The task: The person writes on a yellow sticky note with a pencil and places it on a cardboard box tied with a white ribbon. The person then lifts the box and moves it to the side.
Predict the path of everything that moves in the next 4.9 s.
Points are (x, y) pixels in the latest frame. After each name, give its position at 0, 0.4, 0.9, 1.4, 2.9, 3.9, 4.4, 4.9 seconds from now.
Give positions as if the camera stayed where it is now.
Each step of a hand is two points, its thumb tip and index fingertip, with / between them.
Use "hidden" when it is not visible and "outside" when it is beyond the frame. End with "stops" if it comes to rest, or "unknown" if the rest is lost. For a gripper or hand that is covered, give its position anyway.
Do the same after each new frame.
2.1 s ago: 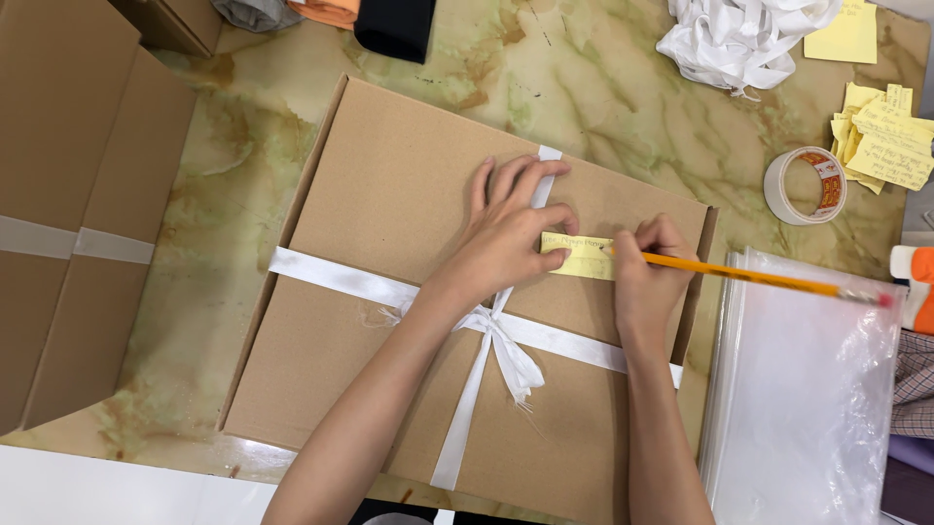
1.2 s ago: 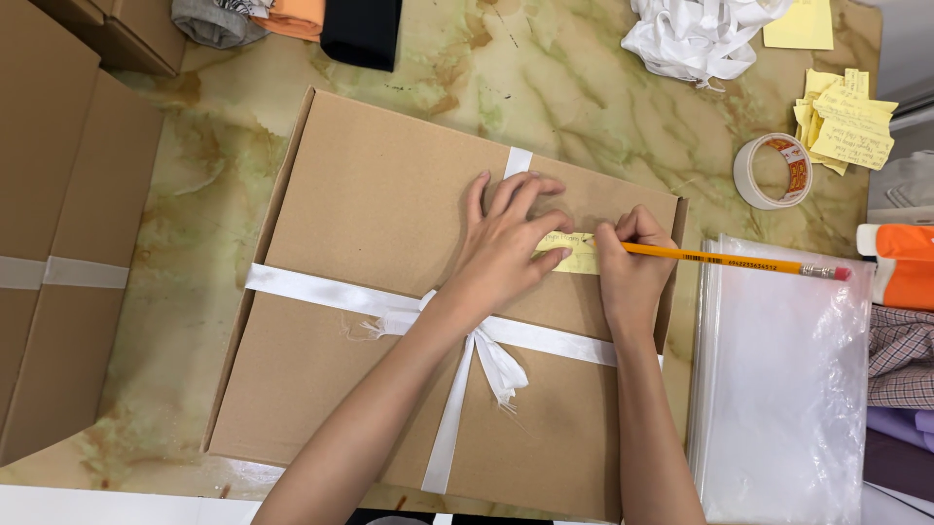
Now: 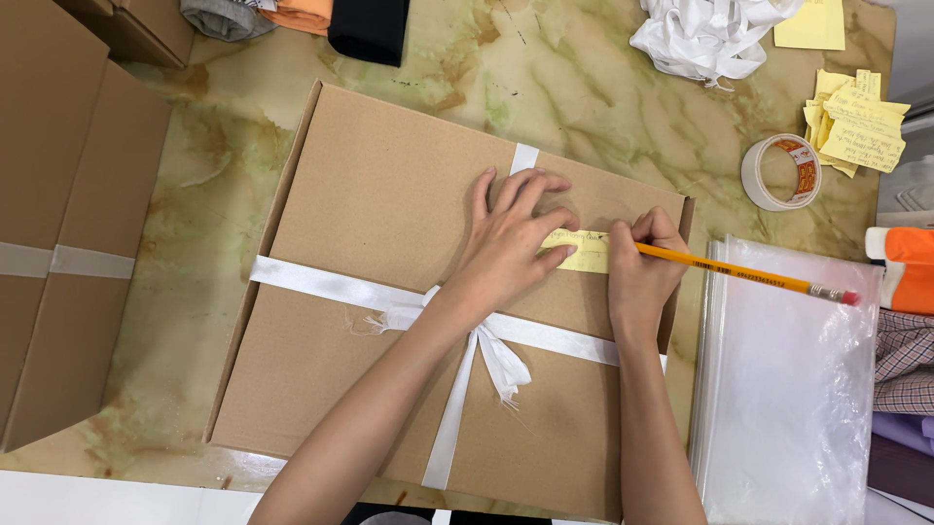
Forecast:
yellow pencil with pink eraser: (730, 270) (731, 268) (733, 270) (767, 268) (757, 274) (764, 278) (700, 275) (688, 244)
left hand: (567, 251)/(567, 236) (567, 251)/(568, 235) (568, 252)/(568, 235) (568, 252)/(567, 235) (566, 253)/(565, 236) (568, 252)/(566, 235) (582, 261)/(561, 234) (538, 260)/(538, 239)
right hand: (625, 235)/(637, 253) (626, 237)/(635, 254) (626, 237)/(637, 255) (649, 237)/(660, 252) (644, 234)/(657, 255) (649, 235)/(661, 256) (610, 198)/(619, 222) (572, 231)/(585, 250)

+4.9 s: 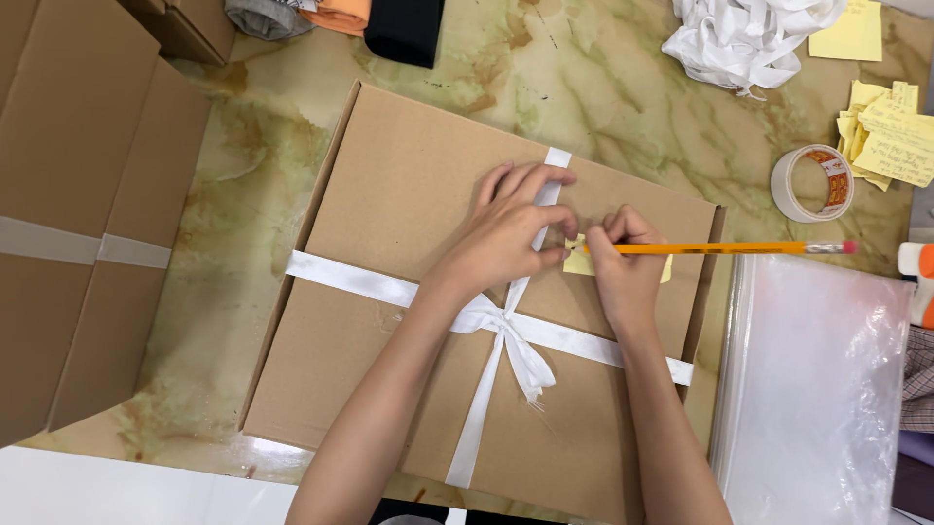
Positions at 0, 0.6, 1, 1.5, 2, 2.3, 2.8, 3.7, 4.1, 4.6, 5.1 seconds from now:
yellow pencil with pink eraser: (715, 248) (706, 253) (720, 267) (713, 250) (720, 268) (717, 267) (718, 271) (736, 277) (748, 262) (729, 270) (736, 271)
right hand: (596, 232)/(609, 250) (594, 235)/(606, 254) (604, 236)/(616, 259) (598, 236)/(609, 255) (600, 222)/(613, 254) (596, 227)/(609, 258) (602, 235)/(616, 262) (620, 240)/(630, 261) (622, 238)/(637, 259) (612, 230)/(623, 257) (619, 242)/(629, 262)

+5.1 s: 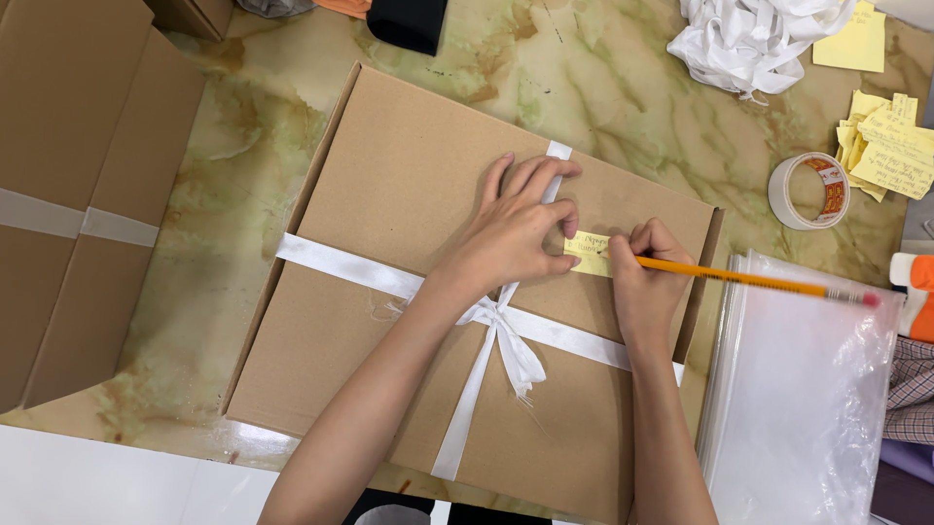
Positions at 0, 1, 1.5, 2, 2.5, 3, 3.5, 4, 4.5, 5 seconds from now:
yellow pencil with pink eraser: (738, 277) (782, 332) (735, 278) (740, 274) (743, 277) (769, 301) (740, 280) (745, 278) stops
left hand: (568, 268)/(557, 240) (587, 270)/(589, 228) (585, 269)/(577, 242) (584, 268)/(577, 242) (583, 268)/(578, 243) (576, 265)/(573, 238) stops
right hand: (622, 244)/(632, 265) (655, 239)/(670, 274) (618, 229)/(628, 258) (624, 237)/(636, 260) (626, 243)/(639, 263) (652, 240)/(662, 265) (620, 220)/(636, 255) (628, 226)/(640, 259) (633, 228)/(645, 262) (636, 236)/(649, 261)

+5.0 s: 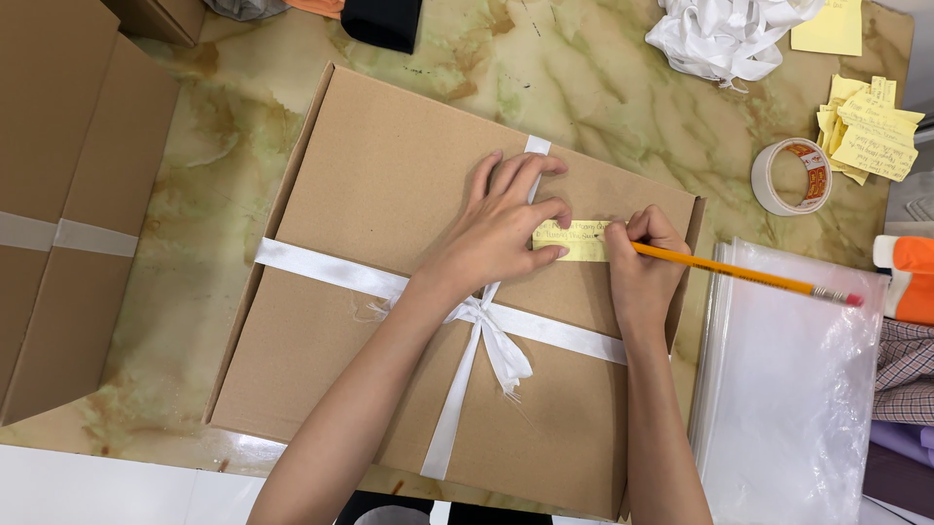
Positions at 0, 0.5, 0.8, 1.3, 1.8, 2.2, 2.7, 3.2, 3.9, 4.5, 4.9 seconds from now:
yellow pencil with pink eraser: (730, 270) (731, 271) (732, 272) (751, 269) (743, 272) (745, 274) (751, 274) (753, 278) (771, 304) (774, 287) (803, 267)
narrow yellow sticky note: (581, 241) (581, 241) (581, 242) (584, 241) (584, 241) (584, 241) (584, 242) (584, 241) (588, 242) (609, 223) (615, 205)
left hand: (555, 256)/(551, 230) (554, 257)/(551, 230) (555, 256)/(551, 229) (556, 256)/(552, 231) (555, 257)/(550, 231) (556, 256)/(551, 231) (556, 256)/(551, 230) (554, 255)/(553, 231) (556, 257)/(556, 231) (575, 245)/(568, 209) (584, 230)/(594, 192)
right hand: (618, 228)/(631, 252) (623, 228)/(633, 252) (623, 230)/(633, 254) (635, 234)/(647, 255) (634, 234)/(645, 255) (636, 234)/(650, 256) (642, 234)/(654, 255) (645, 234)/(656, 255) (686, 216)/(695, 243) (691, 209)/(694, 234) (695, 216)/(712, 241)

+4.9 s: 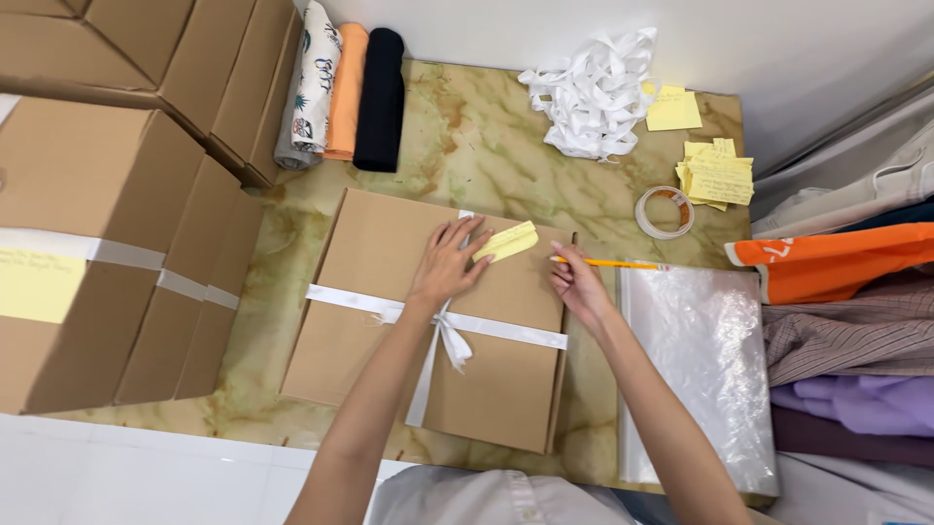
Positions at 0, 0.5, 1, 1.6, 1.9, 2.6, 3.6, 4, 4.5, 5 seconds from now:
yellow pencil with pink eraser: (610, 262) (669, 247) (652, 242) stops
narrow yellow sticky note: (506, 242) (507, 240) (507, 244) (515, 259) (511, 274) (504, 311) (508, 319) stops
left hand: (490, 259)/(493, 236) (488, 254)/(494, 235) (488, 258)/(494, 242) (488, 264)/(496, 257) (487, 262)/(494, 257) (476, 315)/(465, 309) (473, 321)/(463, 320) (468, 322)/(460, 322) stops
right hand: (551, 242)/(566, 256) (623, 224)/(634, 248) (626, 228)/(617, 241) (524, 246)/(535, 235) (519, 275)/(526, 270) (520, 307)/(521, 300) (523, 318)/(522, 313) stops

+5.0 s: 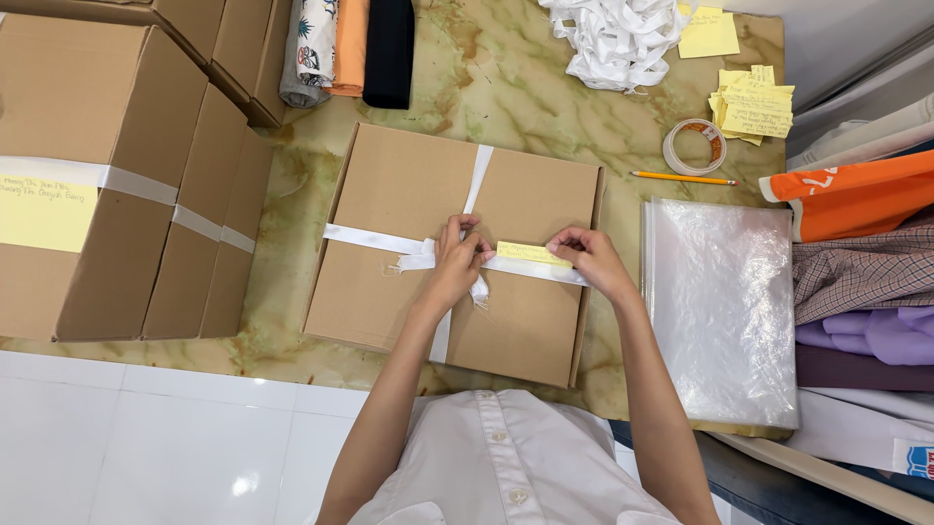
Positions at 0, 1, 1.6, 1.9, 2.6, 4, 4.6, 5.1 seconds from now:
left hand: (492, 255)/(485, 256) (492, 253)/(485, 255) (492, 252)/(484, 253) (490, 252)/(483, 253) (486, 251)/(483, 248) (509, 290)/(512, 267) (494, 286)/(493, 259) (477, 268)/(477, 246)
right hand: (551, 250)/(549, 248) (552, 248)/(551, 244) (550, 251)/(547, 247) (549, 251)/(545, 247) (546, 253)/(544, 249) (563, 270)/(607, 236) (557, 271)/(605, 237) (584, 265)/(621, 257)

